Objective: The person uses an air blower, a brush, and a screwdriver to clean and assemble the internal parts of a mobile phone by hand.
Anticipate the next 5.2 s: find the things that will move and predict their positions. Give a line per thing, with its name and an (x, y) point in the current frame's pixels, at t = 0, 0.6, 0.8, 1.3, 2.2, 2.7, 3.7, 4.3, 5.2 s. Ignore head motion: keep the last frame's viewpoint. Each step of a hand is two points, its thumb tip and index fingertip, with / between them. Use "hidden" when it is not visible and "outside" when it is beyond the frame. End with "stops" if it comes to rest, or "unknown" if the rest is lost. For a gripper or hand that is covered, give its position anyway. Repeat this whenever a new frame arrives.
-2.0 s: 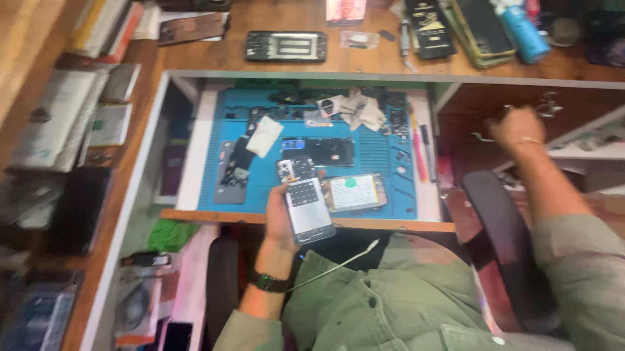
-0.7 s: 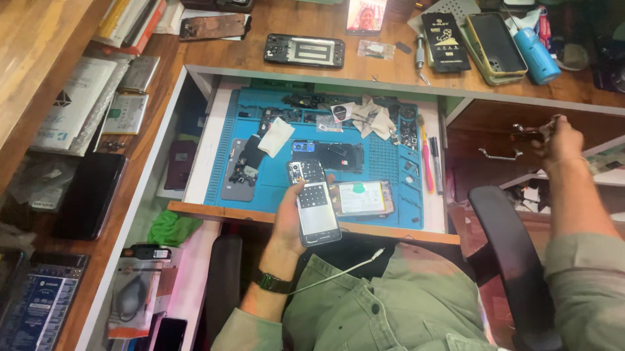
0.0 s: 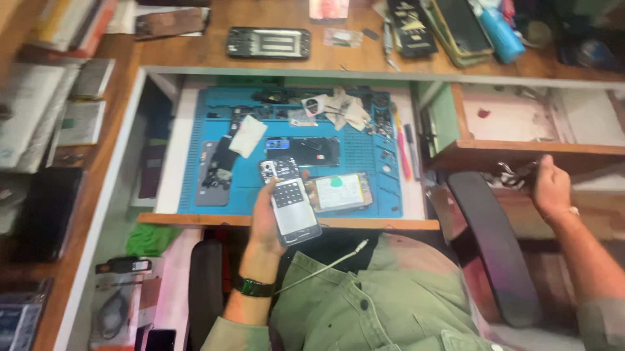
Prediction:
opened phone frame with silver plate: (289, 201) (291, 200) (291, 200) (291, 198) (294, 198) (292, 201) (294, 202) (293, 201) (303, 206)
blue electric screwdriver tool: (501, 35) (501, 35) (501, 35) (501, 35) (501, 35) (501, 35) (501, 35) (501, 35) (498, 22)
dark wooden drawer with metal handle: (527, 161) (538, 163) (538, 163) (538, 163) (537, 165) (523, 126) (473, 116) stops
bunch of keys: (520, 175) (504, 106) stops
brownish banknote: hidden hidden hidden (480, 101) (522, 114) (514, 68) hidden hidden hidden
left hand: (275, 180)/(307, 173) (276, 179)/(309, 173) (275, 178)/(309, 172) (276, 176)/(310, 170) (278, 176)/(311, 173) (278, 181)/(310, 174) (278, 181)/(310, 172) (264, 177)/(306, 171) (265, 170)/(300, 161)
right hand: (547, 155)/(522, 170) (466, 114)/(483, 88) (458, 96)/(473, 77) (492, 107)/(484, 99) (527, 131)/(533, 131) (515, 87)/(516, 80) outside outside (496, 36)/(510, 10)

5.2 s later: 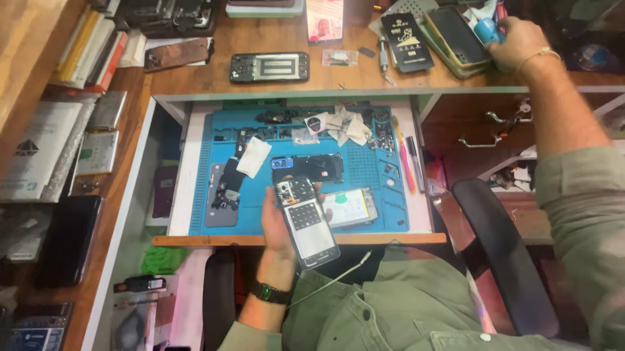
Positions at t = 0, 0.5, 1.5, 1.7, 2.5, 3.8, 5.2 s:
blue electric screwdriver tool: (490, 34) (539, 26) (348, 258) (348, 263) (356, 269) stops
left hand: (268, 188)/(301, 178) (276, 186)/(301, 174) (271, 182)/(299, 175) (272, 181)/(298, 174) (273, 179)/(299, 175) stops
right hand: (489, 47)/(501, 22) (556, 1)/(532, 13) (330, 246)/(308, 210) (327, 250)/(303, 212) (336, 259)/(309, 225) (339, 264)/(307, 233) (336, 262)/(306, 231)

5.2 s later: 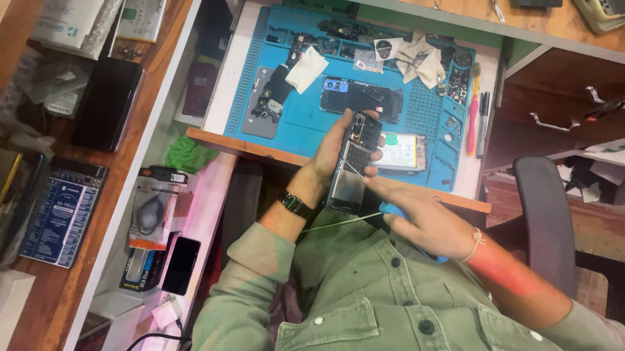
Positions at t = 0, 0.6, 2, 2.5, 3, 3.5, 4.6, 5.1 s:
blue electric screwdriver tool: (412, 231) (415, 232) (408, 219) (407, 218) (411, 218) (411, 218) (404, 215) (404, 215)

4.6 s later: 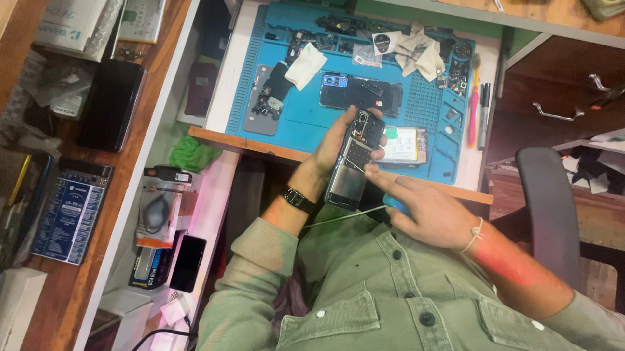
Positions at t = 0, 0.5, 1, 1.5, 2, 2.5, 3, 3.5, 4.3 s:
opened phone frame with silver plate: (355, 159) (356, 159) (356, 159) (356, 160) (362, 158) (362, 162) (361, 162) (362, 162) (441, 166)
blue electric screwdriver tool: (402, 209) (402, 208) (403, 207) (408, 207) (504, 93) outside outside outside outside
left hand: (351, 104)/(380, 115) (351, 105)/(381, 115) (352, 105)/(381, 115) (353, 105)/(382, 114) (353, 104)/(382, 110) (353, 106)/(384, 109) (352, 105)/(382, 110) (347, 107)/(379, 108) (418, 158)/(418, 159)
right hand: (392, 214)/(367, 167) (393, 213)/(368, 166) (394, 213)/(367, 166) (398, 214)/(373, 167) (501, 88)/(503, 44) outside outside outside (447, 167)/(446, 141)

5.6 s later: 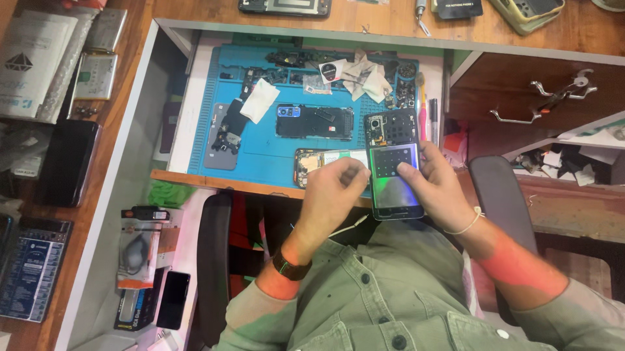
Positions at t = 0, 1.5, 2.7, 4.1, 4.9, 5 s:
opened phone frame with silver plate: (394, 164) (394, 166) (379, 174) stops
left hand: (366, 173)/(363, 172) (370, 222)/(360, 233) (354, 183)/(361, 187) (360, 180)/(366, 178) (358, 183)/(362, 185) (358, 183)/(362, 186)
right hand: (402, 167)/(400, 143) (402, 165)/(396, 147) (385, 186)/(395, 157) (385, 184)/(399, 157) stops

